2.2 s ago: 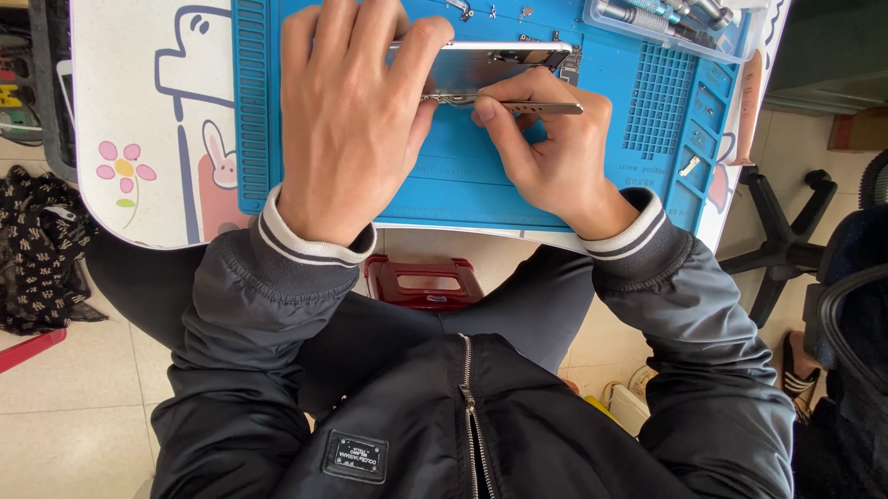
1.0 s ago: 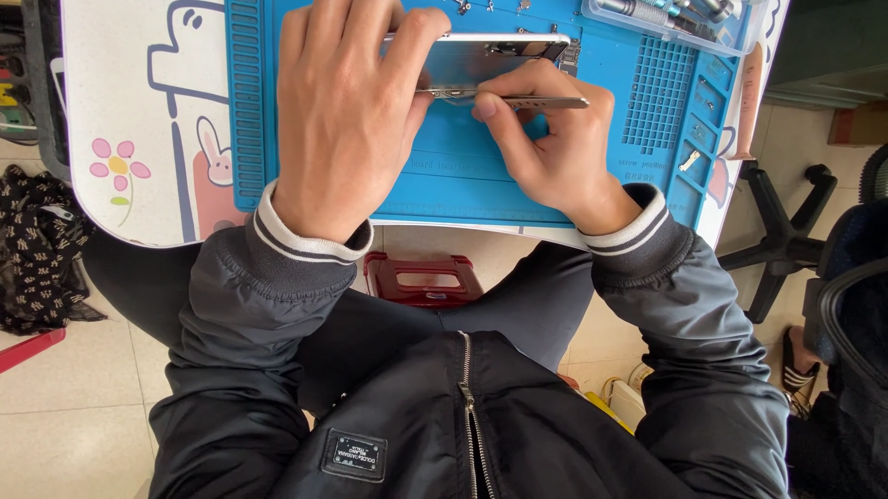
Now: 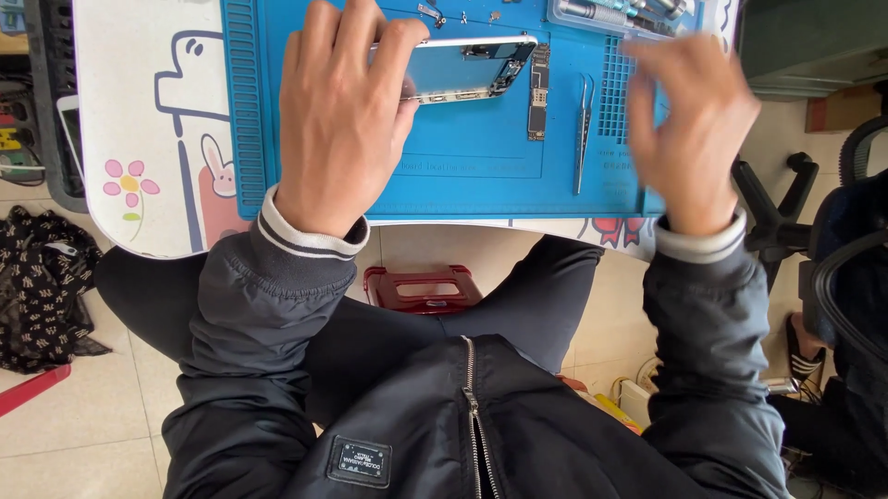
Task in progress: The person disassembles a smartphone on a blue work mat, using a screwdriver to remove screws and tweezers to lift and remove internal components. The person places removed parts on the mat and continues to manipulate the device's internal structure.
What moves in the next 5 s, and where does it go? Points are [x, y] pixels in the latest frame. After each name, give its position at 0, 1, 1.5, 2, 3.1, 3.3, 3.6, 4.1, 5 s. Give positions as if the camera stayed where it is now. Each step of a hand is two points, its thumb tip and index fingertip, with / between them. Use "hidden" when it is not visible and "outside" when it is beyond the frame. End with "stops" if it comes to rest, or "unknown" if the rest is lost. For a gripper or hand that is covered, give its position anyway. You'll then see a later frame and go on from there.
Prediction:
gray precision screwdriver: hidden hidden hidden [665, 4] [460, 60] stops
left hand: [390, 68]/[409, 46] [379, 61]/[419, 47] [396, 73]/[423, 43] [387, 69]/[426, 29] [392, 76]/[425, 31] [394, 74]/[424, 33] [395, 70]/[422, 34] [397, 69]/[426, 27] [402, 70]/[430, 11]
right hand: [640, 71]/[621, 58] outside outside outside/[754, 22] [484, 37]/[466, 6] [476, 39]/[453, 16] [475, 42]/[453, 15] [474, 46]/[454, 17] [476, 51]/[475, 39]

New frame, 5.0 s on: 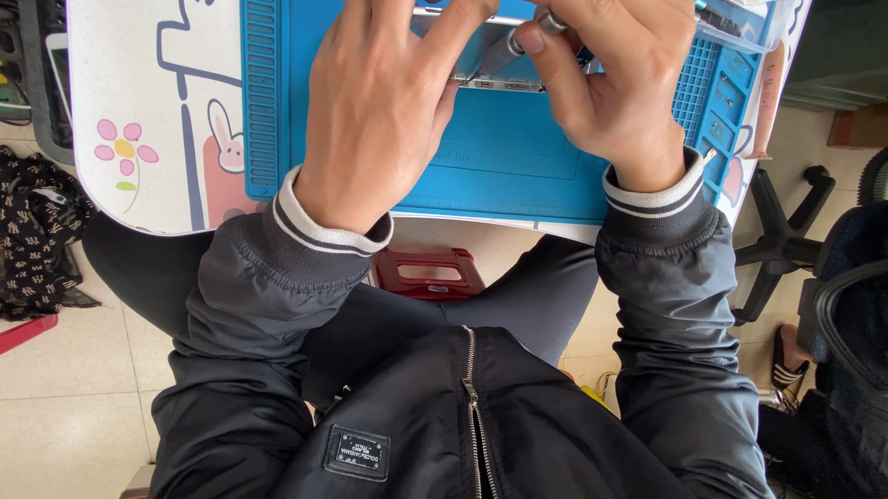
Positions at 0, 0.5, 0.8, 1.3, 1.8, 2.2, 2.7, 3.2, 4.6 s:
left hand: [438, 44]/outside [441, 44]/outside [443, 42]/outside [441, 45]/outside [443, 41]/outside [442, 39]/outside [440, 43]/outside [440, 45]/outside [459, 61]/[448, 81]
right hand: [535, 35]/[532, 19] [537, 33]/[541, 32] [535, 36]/[541, 30] [537, 29]/[548, 37] [535, 32]/[545, 37] [537, 28]/[550, 38] [534, 37]/[521, 4] [519, 38]/outside [506, 36]/[493, 1]

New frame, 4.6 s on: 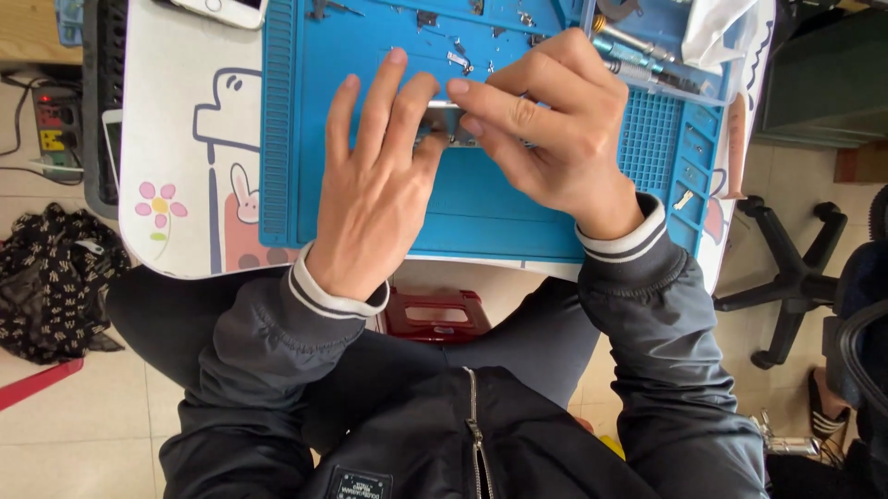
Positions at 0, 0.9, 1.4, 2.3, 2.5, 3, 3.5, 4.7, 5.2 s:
gray precision screwdriver: [463, 122] [465, 120] [464, 111] [463, 114] [462, 116] [463, 113] [470, 113] [598, 104] hidden
left hand: [439, 130]/[431, 146] [415, 135]/[421, 143] [424, 143]/[419, 149] [421, 135]/[423, 148] [417, 134]/[421, 149] [417, 132]/[421, 151] [421, 136]/[421, 150] [415, 131]/[425, 149] [429, 138]/[429, 154]
right hand: [469, 112]/[454, 88] [475, 104]/[456, 74] [479, 99]/[451, 68] [476, 100]/[465, 75] [474, 106]/[460, 80] [479, 104]/[450, 79] [475, 93]/[460, 68] [625, 64]/[622, 32] unknown

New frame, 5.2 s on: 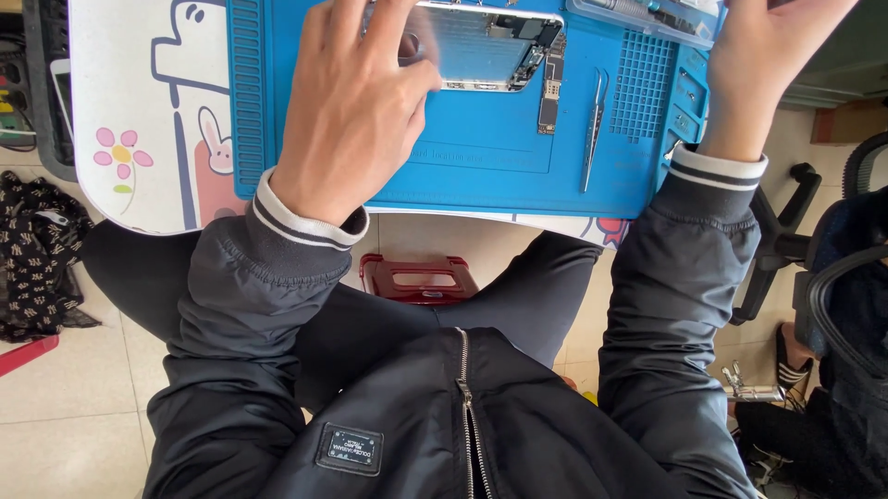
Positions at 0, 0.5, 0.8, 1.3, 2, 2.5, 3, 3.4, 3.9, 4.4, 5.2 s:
white opened smartphone housing: [455, 47] [461, 51] [462, 53] [455, 53] [448, 56] [431, 75] [427, 75] [429, 77] [434, 84] [468, 75] [472, 69]
curved metal tweezers: [594, 130] [594, 130] [594, 130] [594, 130] [628, 104] hidden hidden hidden hidden [649, 5] [590, 60]
left hand: [416, 71]/[416, 88] [381, 17]/outside [409, 36]/[452, 5] [384, 31]/[439, 16] [372, 33]/[438, 13] [370, 43]/[387, 55] [394, 53]/[381, 64] [399, 55]/[384, 68] [420, 73]/[394, 69] [421, 62]/[472, 45] [497, 76]/[487, 88]

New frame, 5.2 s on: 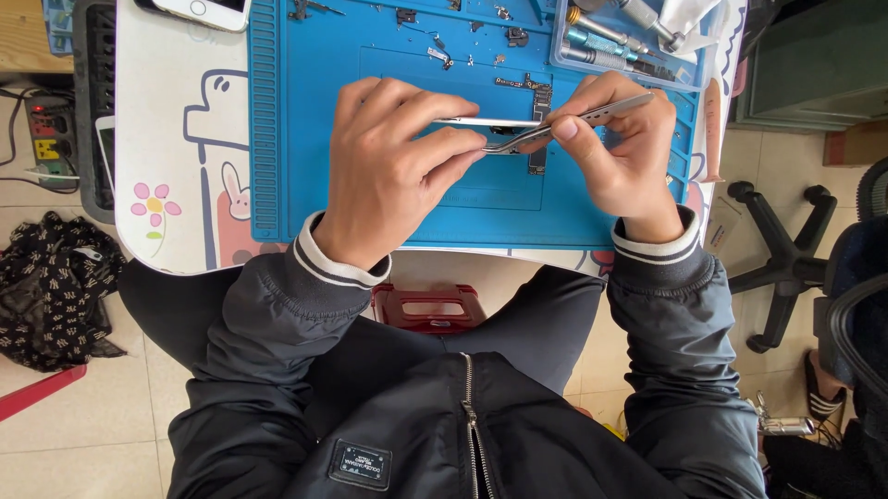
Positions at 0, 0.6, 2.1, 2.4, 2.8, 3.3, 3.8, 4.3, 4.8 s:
curved metal tweezers: [569, 121] [640, 91] [563, 169] [565, 153] [564, 148] [497, 151] stops
left hand: [487, 134]/[478, 146] [486, 130]/[479, 140] [486, 129]/[480, 138] [483, 127]/[478, 134] [444, 111]/[450, 91] [409, 115]/[436, 98] [408, 114]/[435, 107] [406, 116]/[437, 97] [404, 120]/[434, 95]
right hand: [557, 120]/[558, 120] [647, 91]/[621, 76] [527, 158]/[530, 163] [530, 153]/[530, 152] [533, 144]/[528, 140] [479, 147]/[473, 151] [471, 151]/[469, 147] stops

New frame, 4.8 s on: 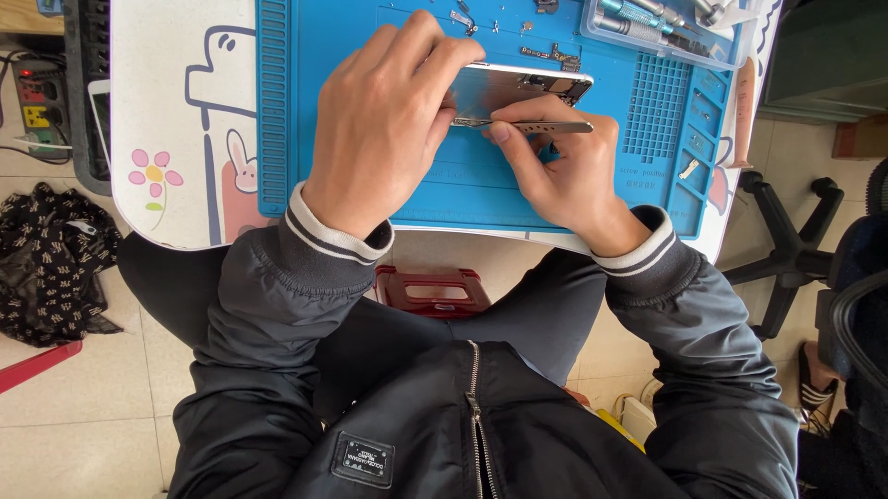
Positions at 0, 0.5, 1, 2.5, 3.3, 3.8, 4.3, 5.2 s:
curved metal tweezers: [524, 126] [530, 127] [672, 154] [638, 181] hidden hidden hidden hidden
gray precision screwdriver: hidden hidden hidden outside [511, 86] [504, 91] stops
right hand: [499, 121]/[493, 124] [504, 122]/[499, 121] [655, 149]/[646, 145] outside [504, 79]/[512, 78] [497, 83]/[506, 85] [496, 84]/[507, 88] [492, 88]/[503, 93]

